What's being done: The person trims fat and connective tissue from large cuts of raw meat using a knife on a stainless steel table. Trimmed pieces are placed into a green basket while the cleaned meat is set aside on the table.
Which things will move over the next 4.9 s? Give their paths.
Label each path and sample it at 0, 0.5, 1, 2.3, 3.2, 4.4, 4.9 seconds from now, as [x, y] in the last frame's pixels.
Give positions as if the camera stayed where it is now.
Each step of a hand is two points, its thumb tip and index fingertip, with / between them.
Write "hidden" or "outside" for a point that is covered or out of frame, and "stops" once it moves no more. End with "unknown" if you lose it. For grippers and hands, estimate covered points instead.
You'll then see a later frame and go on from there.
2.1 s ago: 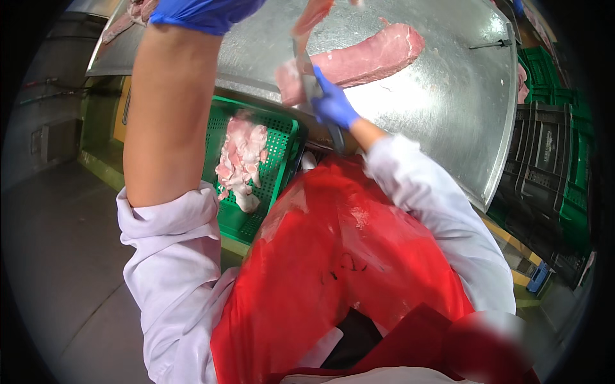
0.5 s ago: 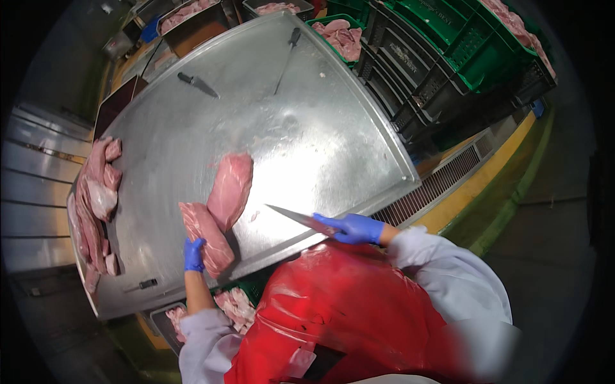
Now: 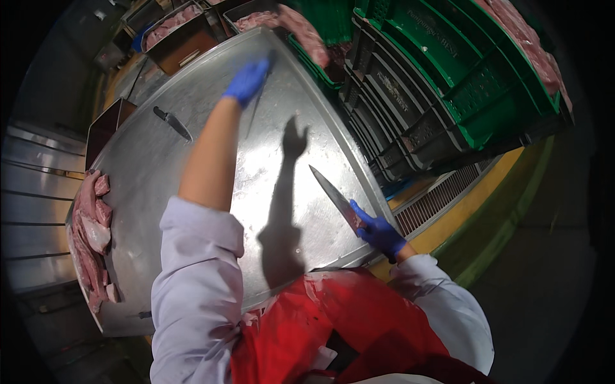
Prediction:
large black-handled knife: [344, 206] [340, 205] [322, 213] [320, 220] [318, 215] stops
trimmed pink pork loin: [217, 235] [213, 237] [236, 211] hidden hidden [309, 129] [310, 137]
left hand: [266, 68]/[262, 74] [223, 253]/[195, 233] [227, 221]/[224, 193] [311, 284]/[301, 266] [321, 278]/[307, 279] [299, 299]/[283, 295] [305, 289]/[291, 288]
right hand: [360, 232]/[355, 202] [355, 228]/[349, 199] [334, 233]/[330, 207] [362, 255]/[367, 237] [356, 202]/[356, 190] [320, 139]/[320, 133] [320, 146]/[320, 143]

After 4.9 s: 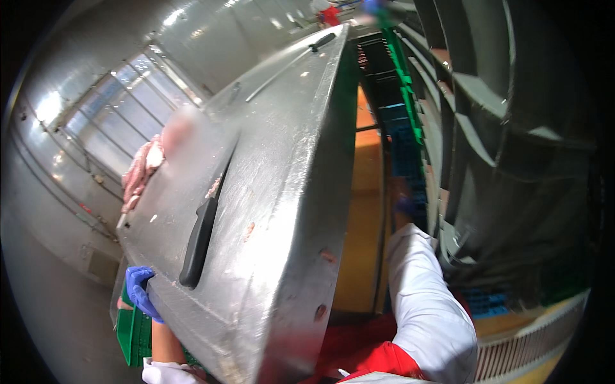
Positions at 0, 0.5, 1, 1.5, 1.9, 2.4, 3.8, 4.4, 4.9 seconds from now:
large black-handled knife: [209, 204] [209, 204] [209, 204] [209, 204] [209, 204] [337, 213] [320, 254] [228, 145] [248, 170]
trimmed pink pork loin: [400, 192] [394, 212] hidden outside hidden hidden hidden hidden hidden
long fat-capped pork loin: hidden hidden hidden hidden hidden [143, 152] [151, 157] [136, 177] [132, 173]
left hand: [145, 284]/[152, 276] [169, 295]/[172, 292] [182, 296]/[181, 292] [138, 272]/[140, 268] [131, 260]/[133, 258] [153, 188]/[152, 188] [166, 178]/[162, 177] [151, 233]/[157, 205] [153, 212]/[155, 191]
right hand: [399, 199]/[402, 197] [411, 314]/[411, 321] unknown

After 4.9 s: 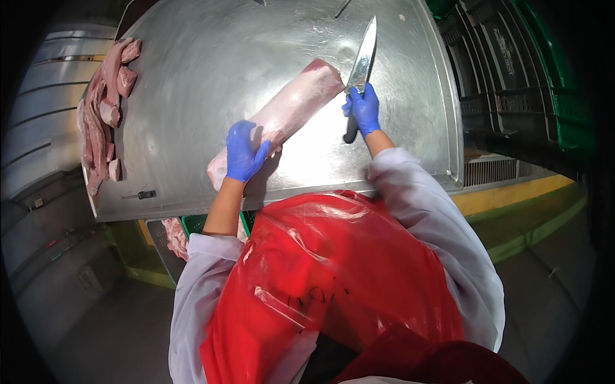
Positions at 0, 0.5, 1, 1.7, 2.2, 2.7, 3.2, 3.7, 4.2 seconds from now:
large black-handled knife: [358, 79] [334, 107] [328, 95] [326, 145] [387, 75] [325, 116] [308, 99] [286, 88] [303, 144]
long fat-capped pork loin: [281, 120] [280, 117] [279, 119] [282, 117] [264, 118] [266, 127] [267, 121] [266, 112] [261, 119]
long strip of pork trimming: hidden hidden hidden hidden hidden hidden hidden [273, 62] [247, 83]
left hand: [267, 143]/[252, 122] [267, 116]/[265, 109] [268, 117]/[268, 109] [266, 115]/[266, 108] [308, 68]/[295, 67] [293, 73]/[291, 78] [288, 68]/[288, 71] [269, 52]/[272, 54] [220, 59]/[223, 60]
right hand: [350, 89]/[353, 85] [323, 112]/[348, 93] [317, 115]/[335, 88] [324, 147]/[329, 116] [383, 90]/[396, 64] [331, 115]/[330, 84] [323, 108]/[311, 85] [300, 104]/[293, 79] [310, 149]/[296, 124]

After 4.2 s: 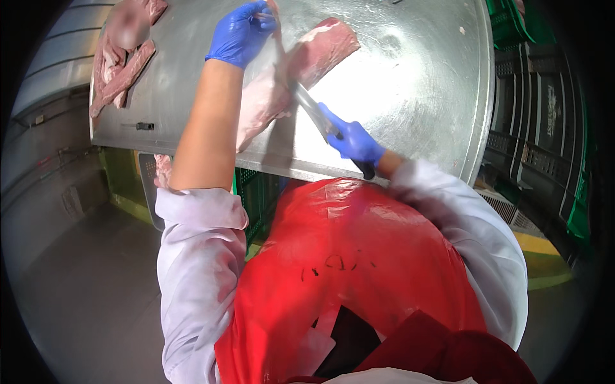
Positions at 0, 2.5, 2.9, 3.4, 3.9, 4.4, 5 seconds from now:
large black-handled knife: [317, 115] [245, 156] [264, 134] [316, 28] [340, 119] [349, 47] [303, 60]
long fat-capped pork loin: [288, 79] [288, 79] [288, 79] [288, 79] [278, 92] [281, 92] [280, 86]
long strip of pork trimming: [278, 36] hidden [132, 245] hidden hidden hidden hidden
right hand: [322, 124]/[317, 93] [244, 157]/[219, 145] [280, 145]/[267, 118] [322, 39]/[315, 12] [355, 133]/[340, 95] [340, 57]/[353, 29] [298, 73]/[300, 44]

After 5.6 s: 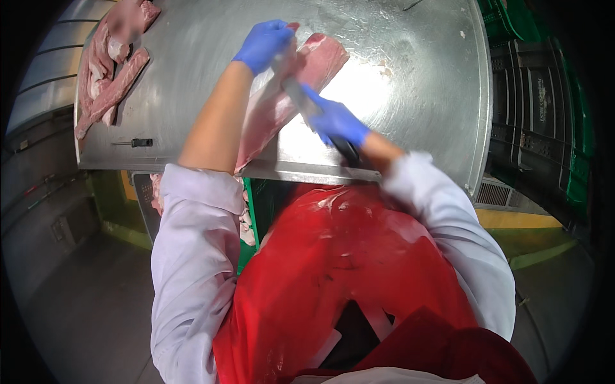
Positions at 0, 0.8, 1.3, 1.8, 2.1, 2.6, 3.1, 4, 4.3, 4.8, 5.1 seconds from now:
large black-handled knife: [307, 108] [279, 128] [264, 143] [248, 157] [237, 173] [254, 179] [227, 192] [334, 176] [364, 81] [310, 117] [288, 103]
long fat-capped pork loin: [288, 96] [288, 96] [288, 96] [288, 96] [288, 96] [288, 96] [288, 96] [271, 93] [291, 90] [282, 92] [279, 92]
long strip of pork trimming: [286, 50] [223, 91] [184, 121] [147, 155] [121, 182] hidden hidden hidden hidden hidden hidden
left hand: [295, 32]/[293, 34] [193, 45]/[191, 42] [139, 72]/[135, 70] [82, 123]/[81, 123] [50, 172]/[51, 173] unknown
right hand: [310, 115]/[306, 83] [279, 136]/[270, 105] [264, 146]/[254, 117] [247, 158]/[234, 131] [244, 173]/[223, 153] [259, 175]/[234, 156] [248, 190]/[226, 176] [336, 179]/[325, 146] [365, 102]/[369, 66] [306, 116]/[293, 88] [295, 116]/[280, 89]

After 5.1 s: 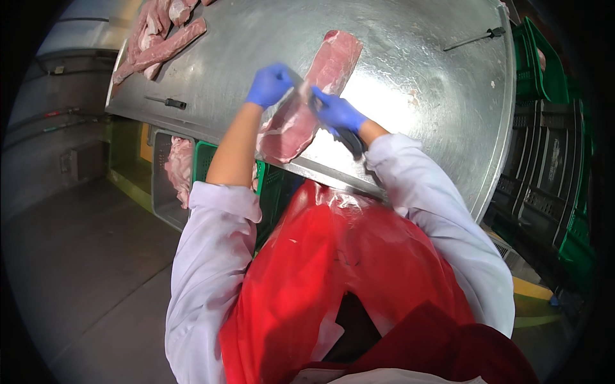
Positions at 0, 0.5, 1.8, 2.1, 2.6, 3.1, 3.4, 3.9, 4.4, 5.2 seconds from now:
large black-handled knife: [317, 108] [371, 106] [276, 148] [303, 188] [365, 64] [372, 128] [386, 77] [331, 47] [336, 76] [327, 142]
long fat-capped pork loin: [312, 96] [312, 99] [304, 106] [304, 106] [304, 106] [304, 106] [322, 101] [311, 100] [306, 99] [298, 105]
short strip of pork trimming: hidden hidden [215, 135] [156, 182] hidden hidden hidden hidden hidden hidden
thin strip of pork trimming: hidden hidden hidden hidden hidden hidden hidden hidden [325, 38] [277, 47]
left hand: [282, 77]/[280, 80] [299, 106]/[292, 104] [190, 111]/[190, 115] [125, 198]/[117, 188] [212, 142]/[202, 136] [275, 50]/[270, 48] [330, 41]/[322, 47] [322, 36]/[320, 41] [328, 24]/[324, 30] [280, 7]/[277, 17]
right hand: [321, 120]/[314, 93] [373, 122]/[374, 92] [284, 154]/[266, 131] [326, 184]/[296, 172] [361, 68]/[366, 46] [373, 144]/[378, 113] [378, 91]/[397, 66] [327, 50]/[341, 30] [333, 71]/[336, 45] [331, 139]/[321, 111]

